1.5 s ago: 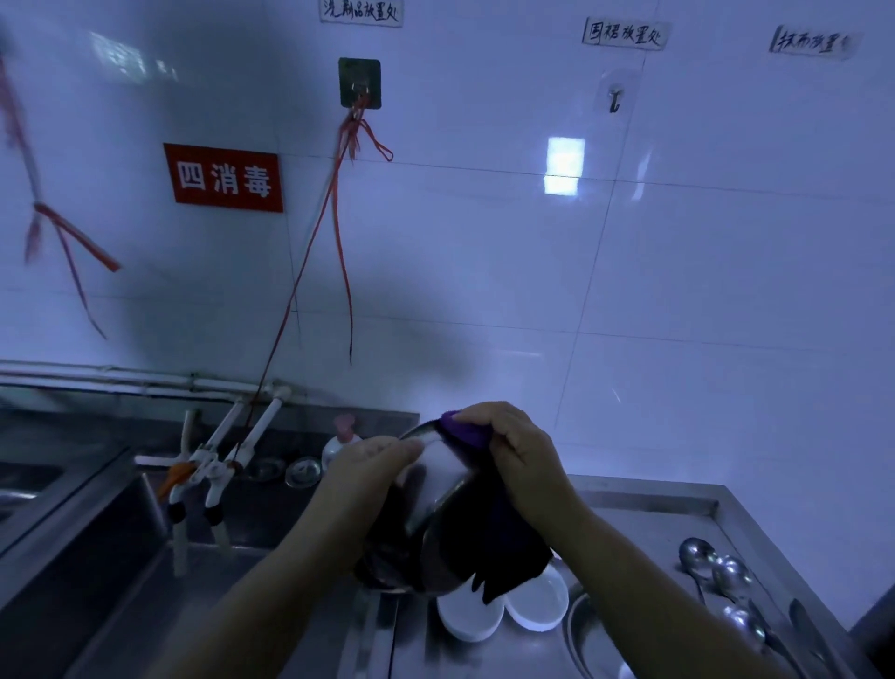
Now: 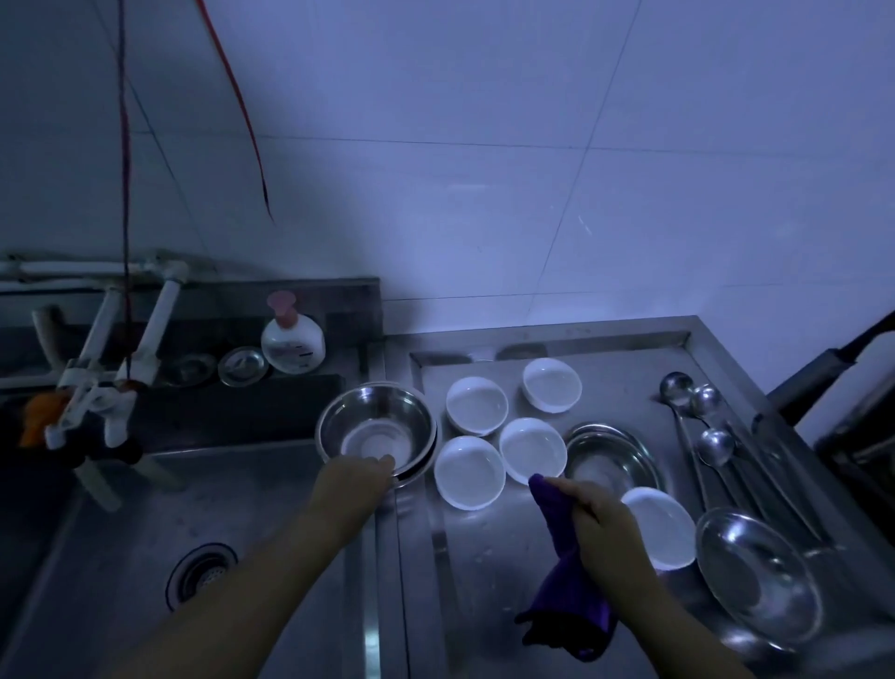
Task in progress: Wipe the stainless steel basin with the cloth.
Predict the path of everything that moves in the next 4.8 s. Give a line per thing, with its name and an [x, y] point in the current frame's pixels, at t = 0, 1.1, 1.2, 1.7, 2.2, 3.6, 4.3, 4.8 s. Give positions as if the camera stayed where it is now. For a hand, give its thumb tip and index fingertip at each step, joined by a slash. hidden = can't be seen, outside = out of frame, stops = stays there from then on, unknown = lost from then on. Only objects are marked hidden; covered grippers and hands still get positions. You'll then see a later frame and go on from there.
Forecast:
purple cloth: [566, 581] [787, 638] [834, 643] outside [886, 557] [855, 425] [893, 411] [884, 405]
stainless steel basin: [757, 575] [757, 575] [757, 575] [795, 578] [855, 491] [818, 405] [845, 398] outside
left hand: [382, 544]/[374, 515] [642, 566]/[637, 562] [681, 581]/[675, 590] [795, 623]/[777, 608] [830, 542]/[828, 514] [771, 423]/[779, 408] [830, 413]/[808, 371] [858, 428]/outside
right hand: [573, 508]/[537, 482] [805, 579]/[775, 533] [857, 587]/[823, 540] outside [893, 516]/[874, 496] [846, 466]/[824, 455] [875, 447]/[855, 443] [890, 445]/[847, 430]

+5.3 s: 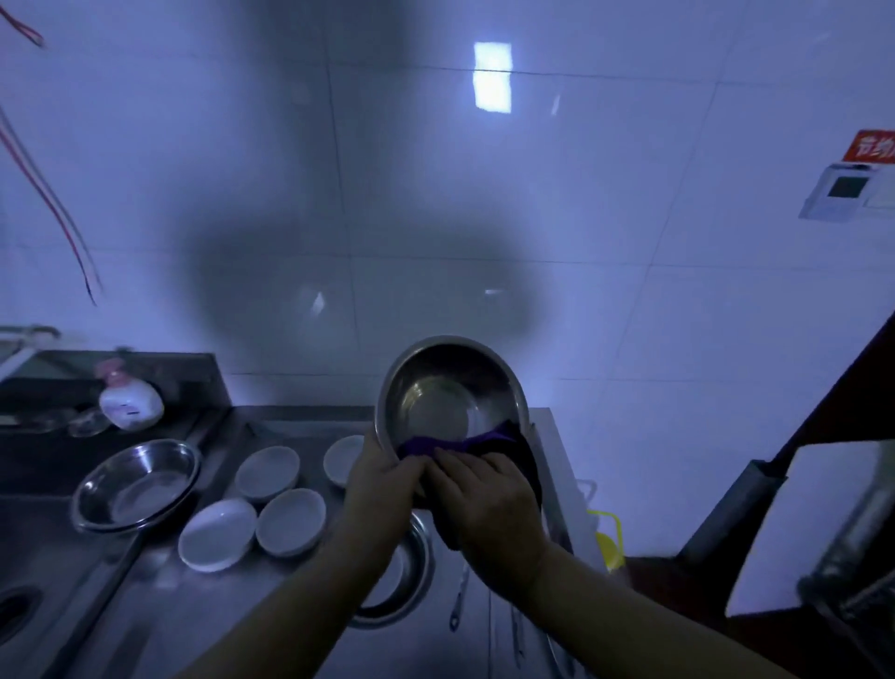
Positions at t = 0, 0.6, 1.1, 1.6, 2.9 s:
purple cloth: [475, 451] [484, 446] [471, 456] [497, 483] [490, 429]
stainless steel basin: [450, 409] [442, 415] [436, 455] [465, 465] [472, 483]
left hand: [421, 469]/[418, 433] [427, 483]/[414, 451] [387, 487]/[397, 435] [408, 504]/[419, 457] [411, 466]/[449, 465]
right hand: [418, 483]/[422, 463] [442, 495]/[440, 480] [468, 501]/[453, 497] [485, 529]/[469, 522] [492, 488]/[469, 435]

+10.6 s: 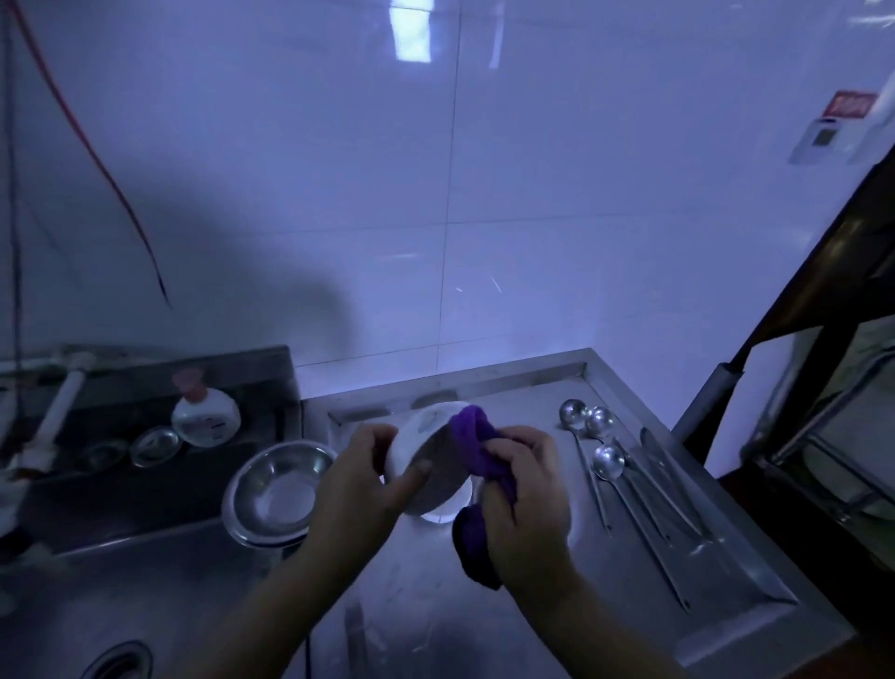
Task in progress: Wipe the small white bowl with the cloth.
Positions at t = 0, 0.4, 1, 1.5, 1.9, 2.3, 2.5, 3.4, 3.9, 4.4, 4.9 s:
purple cloth: [480, 483] [459, 473] [462, 441] [471, 395] [445, 446] [458, 432] [446, 439] [439, 441] [470, 431] [442, 459] [440, 438]
small white bowl: [429, 455] [428, 426] [429, 410] [420, 369] [411, 467] [428, 391] [420, 428] [407, 452] [415, 411] [412, 470] [404, 417]
left hand: [436, 462]/[405, 436] [392, 417]/[399, 439] [398, 390]/[405, 395] [418, 400]/[399, 358] [413, 434]/[439, 406] [407, 401]/[398, 368] [397, 416]/[424, 382] [400, 426]/[428, 383] [407, 453]/[387, 396] [405, 434]/[439, 401] [377, 410]/[381, 363]
right hand: [496, 476]/[483, 449] [407, 514]/[385, 453] [412, 504]/[389, 464] [413, 427]/[403, 417] [446, 469]/[431, 477] [397, 470]/[394, 446] [426, 467]/[413, 464] [433, 472]/[424, 478] [402, 481]/[389, 457] [439, 484]/[427, 491] [421, 498]/[400, 459]

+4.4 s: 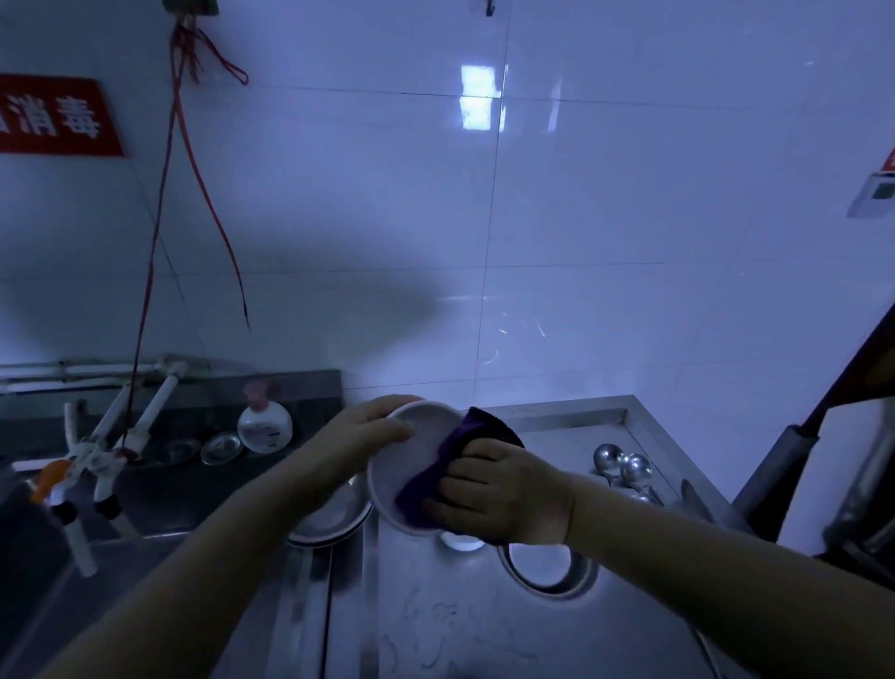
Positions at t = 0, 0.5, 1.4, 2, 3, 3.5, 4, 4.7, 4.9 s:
purple cloth: [447, 462] [447, 443] [439, 449] [499, 514] [492, 465] [468, 452] [468, 457] [464, 414] [467, 418]
small white bowl: [418, 465] [416, 420] [412, 475] [426, 473] [456, 416] [423, 394] [424, 400] [423, 395] [431, 395]
left hand: [411, 429]/[443, 405] [390, 406]/[398, 371] [398, 442]/[433, 418] [405, 488]/[410, 484] [430, 428]/[449, 405] [389, 397]/[413, 380] [396, 405]/[414, 390] [406, 395]/[423, 383] [407, 400]/[426, 387]
right hand: [442, 484]/[431, 489] [424, 493]/[410, 457] [444, 462]/[440, 473] [478, 469]/[440, 443] [501, 359]/[473, 353] [465, 416]/[455, 384] [461, 401]/[453, 381] [449, 419]/[453, 389] [481, 394]/[471, 358]

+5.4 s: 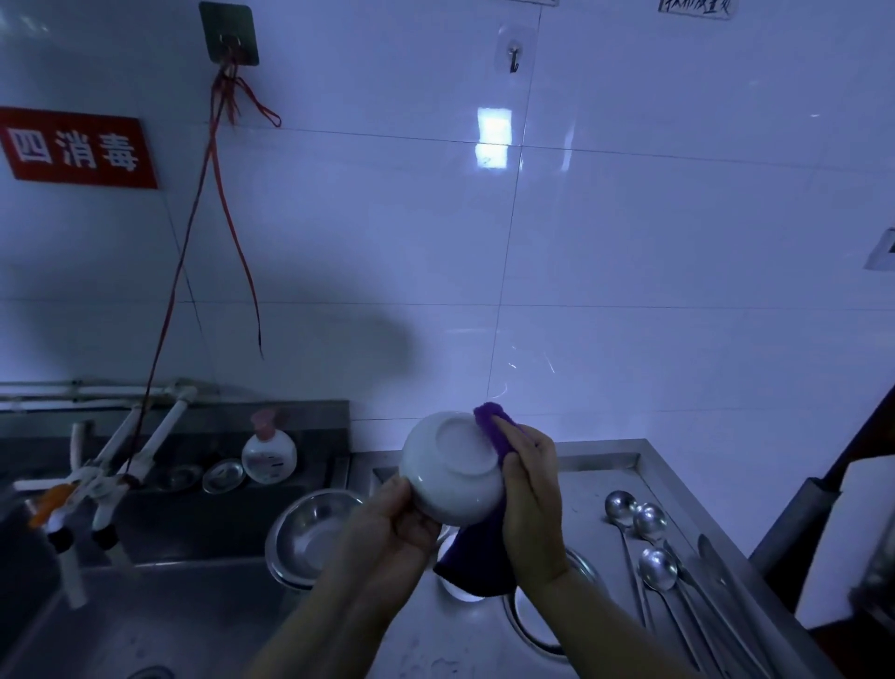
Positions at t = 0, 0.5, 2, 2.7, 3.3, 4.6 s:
purple cloth: [482, 532] [441, 565] [481, 622] [570, 617] [549, 617] [496, 540]
small white bowl: [452, 468] [408, 576] hidden [312, 537] stops
small white bowl: [459, 582] [459, 582] [459, 582] [468, 558] [477, 562] [431, 453]
left hand: [413, 473]/[435, 459] [388, 566]/[411, 550] unknown
right hand: [510, 454]/[491, 419] [408, 498]/[394, 502] [498, 560]/[480, 549] [581, 563]/[566, 554] [555, 562]/[539, 553] [396, 517]/[382, 490]

